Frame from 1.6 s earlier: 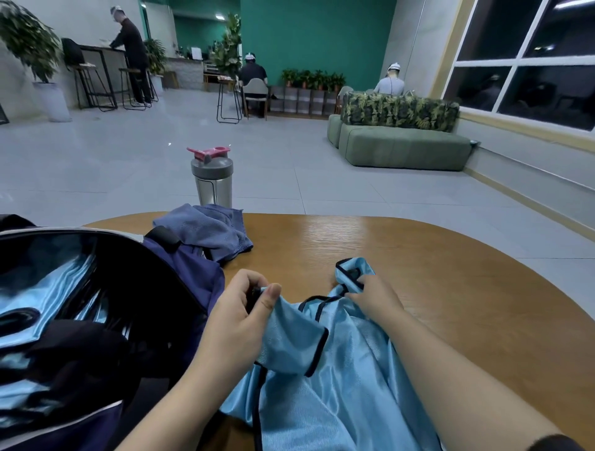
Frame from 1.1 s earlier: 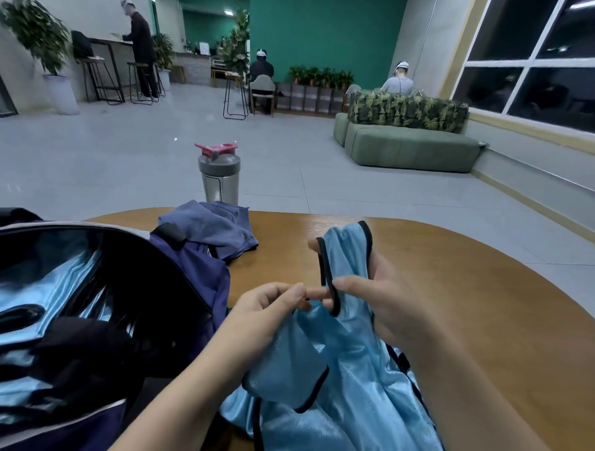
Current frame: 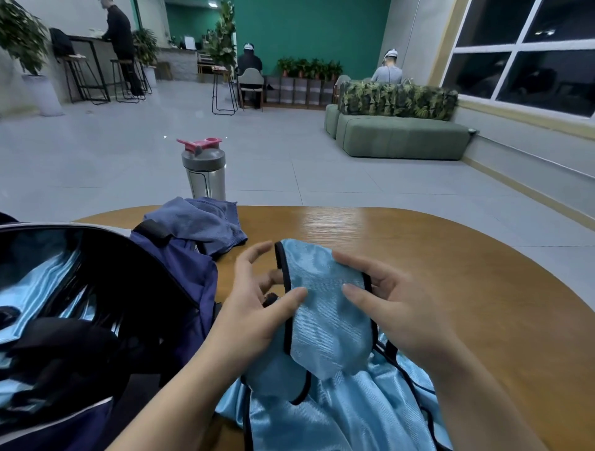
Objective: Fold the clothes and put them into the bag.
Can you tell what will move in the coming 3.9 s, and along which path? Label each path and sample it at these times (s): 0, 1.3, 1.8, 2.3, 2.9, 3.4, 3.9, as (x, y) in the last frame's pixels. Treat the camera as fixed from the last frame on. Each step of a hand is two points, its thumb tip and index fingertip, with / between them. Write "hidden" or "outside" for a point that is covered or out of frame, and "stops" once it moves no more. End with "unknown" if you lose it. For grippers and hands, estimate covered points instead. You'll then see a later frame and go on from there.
light blue sports vest with black trim: (330, 367) (326, 373) (333, 373) (337, 392) (337, 398) (334, 381) (335, 356)
left hand: (308, 294)/(278, 236) (291, 302)/(321, 273) (314, 280)/(331, 281) (335, 288)/(316, 306) (331, 287)/(304, 300) (299, 290)/(284, 304) (321, 258)/(305, 273)
right hand: (339, 288)/(330, 256) (326, 276)/(331, 286) (344, 268)/(329, 275) (337, 295)/(306, 303) (335, 311)/(311, 318) (349, 304)/(322, 304) (372, 265)/(350, 270)

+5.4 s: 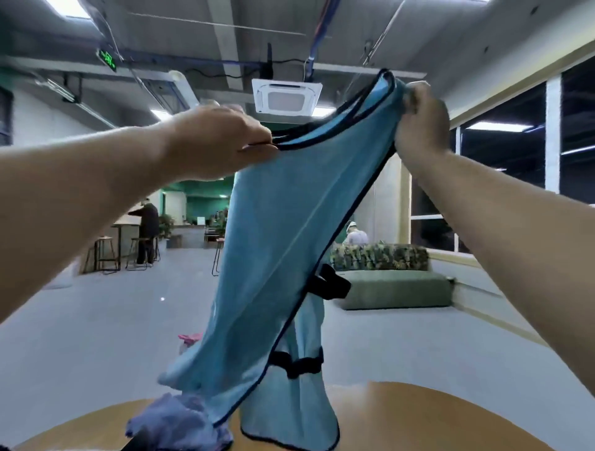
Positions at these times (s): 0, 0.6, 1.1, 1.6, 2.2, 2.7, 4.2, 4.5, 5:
light blue sports vest with black trim: (284, 256) (297, 281) (332, 307) (356, 282) outside outside outside outside outside
left hand: (283, 148)/(257, 159) (275, 119)/(279, 136) (287, 203)/(287, 195) (319, 131)/(325, 123) (279, 388)/(280, 378) (273, 431)/(296, 423) (275, 440)/(295, 425) (292, 437)/(278, 420) (289, 442)/(285, 450)
right hand: (407, 103)/(393, 109) (427, 84)/(410, 95) (431, 117)/(406, 119) (458, 66)/(436, 73) (370, 292)/(364, 296) (355, 346)/(349, 347) (350, 431)/(350, 428) outside outside

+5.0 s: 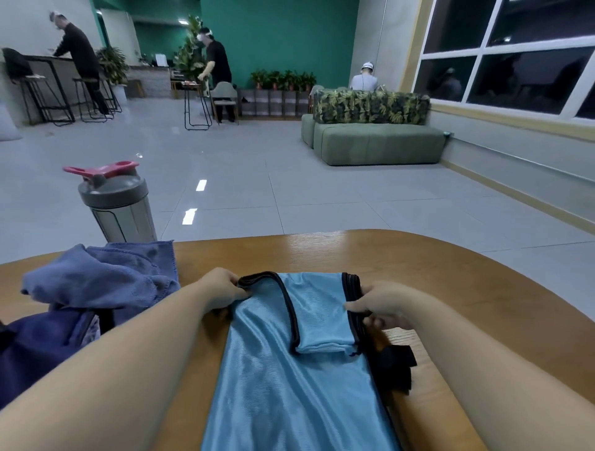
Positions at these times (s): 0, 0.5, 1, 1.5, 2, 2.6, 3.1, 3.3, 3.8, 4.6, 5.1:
light blue sports vest with black trim: (297, 367) (312, 388) outside outside outside outside outside outside outside outside outside
left hand: (252, 292)/(247, 300) (223, 287)/(244, 273) outside outside (333, 421)/(338, 372) (291, 373)/(278, 335) (272, 370)/(252, 357) (263, 379)/(254, 363) (243, 346)/(228, 345) outside/(309, 449) outside
right hand: (346, 305)/(346, 306) (366, 288)/(359, 274) (421, 448)/(368, 416) outside (337, 414)/(328, 363) (360, 374)/(355, 340) (369, 377)/(372, 358) (373, 392)/(375, 361) (379, 344)/(381, 339) outside outside

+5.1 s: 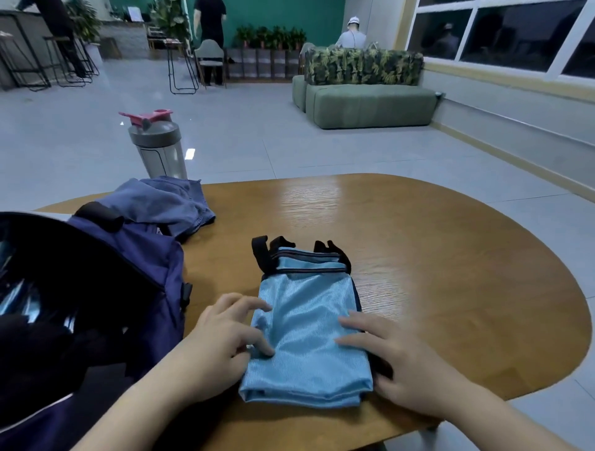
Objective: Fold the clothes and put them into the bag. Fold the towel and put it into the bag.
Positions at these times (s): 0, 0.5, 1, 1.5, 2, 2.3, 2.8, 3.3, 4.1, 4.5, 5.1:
light blue sports vest with black trim: (307, 330) (308, 302) (296, 322) (287, 342) (301, 363) (211, 375) outside outside hidden hidden hidden
left hand: (251, 344)/(280, 355) (282, 345)/(292, 310) (262, 314)/(237, 358) (249, 309)/(230, 326) (266, 336)/(277, 296) (162, 319)/(146, 298) outside outside outside (21, 211)/(59, 201) (32, 222)/(68, 201)
right hand: (354, 370)/(332, 339) (354, 305)/(340, 293) (333, 314)/(332, 322) (323, 310)/(326, 326) (259, 359)/(243, 283) (156, 355)/(162, 321) outside outside (49, 212)/(30, 220) (184, 240)/(185, 232) (159, 230)/(173, 216)

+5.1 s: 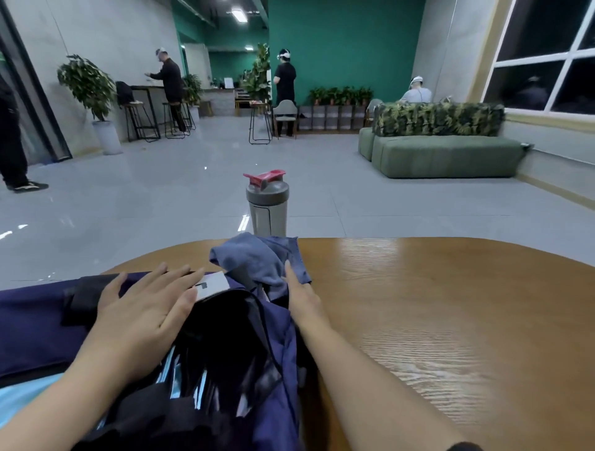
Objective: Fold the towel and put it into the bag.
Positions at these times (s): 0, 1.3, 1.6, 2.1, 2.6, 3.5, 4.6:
blue-purple towel: (260, 260) (354, 293) (361, 303) (380, 322) (411, 322) (405, 330) (398, 341)
left hand: (188, 285)/(208, 259) (380, 329)/(381, 317) (340, 323)/(350, 303) (327, 300)/(334, 293) (383, 312)/(391, 323) (385, 329)/(386, 288) (391, 320)/(351, 276)
right hand: (270, 288)/(279, 272) (379, 339)/(367, 313) (421, 333)/(407, 317) (446, 315)/(431, 318) (487, 305)/(486, 289) (450, 313)/(438, 316) (461, 296)/(448, 289)

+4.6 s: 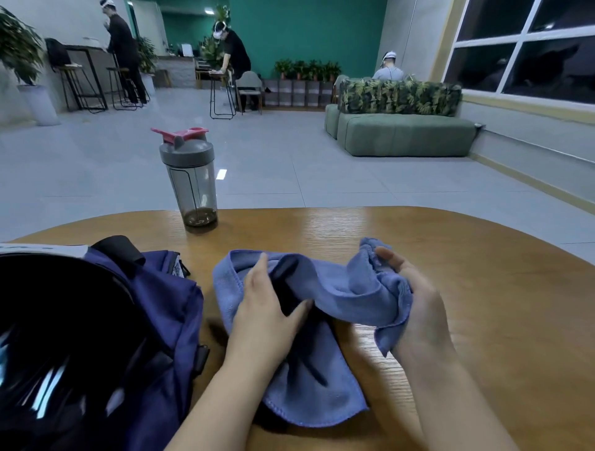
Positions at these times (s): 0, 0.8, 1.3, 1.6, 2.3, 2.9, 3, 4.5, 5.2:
blue-purple towel: (311, 312) (293, 311) (307, 297) (305, 287) (297, 285) (304, 287) (305, 287) (319, 217) (369, 185)
left hand: (309, 291)/(268, 244) (320, 346)/(327, 347) (235, 291)/(253, 263) (331, 304)/(344, 304) (331, 299)/(325, 305) (320, 293)/(307, 293) (320, 293)/(305, 296) outside outside
right hand: (379, 261)/(366, 254) (379, 280)/(362, 272) (398, 258)/(403, 261) (387, 253)/(393, 261) (329, 271)/(312, 273) (304, 307)/(293, 289) (304, 311)/(293, 295) (560, 93)/(548, 78) outside

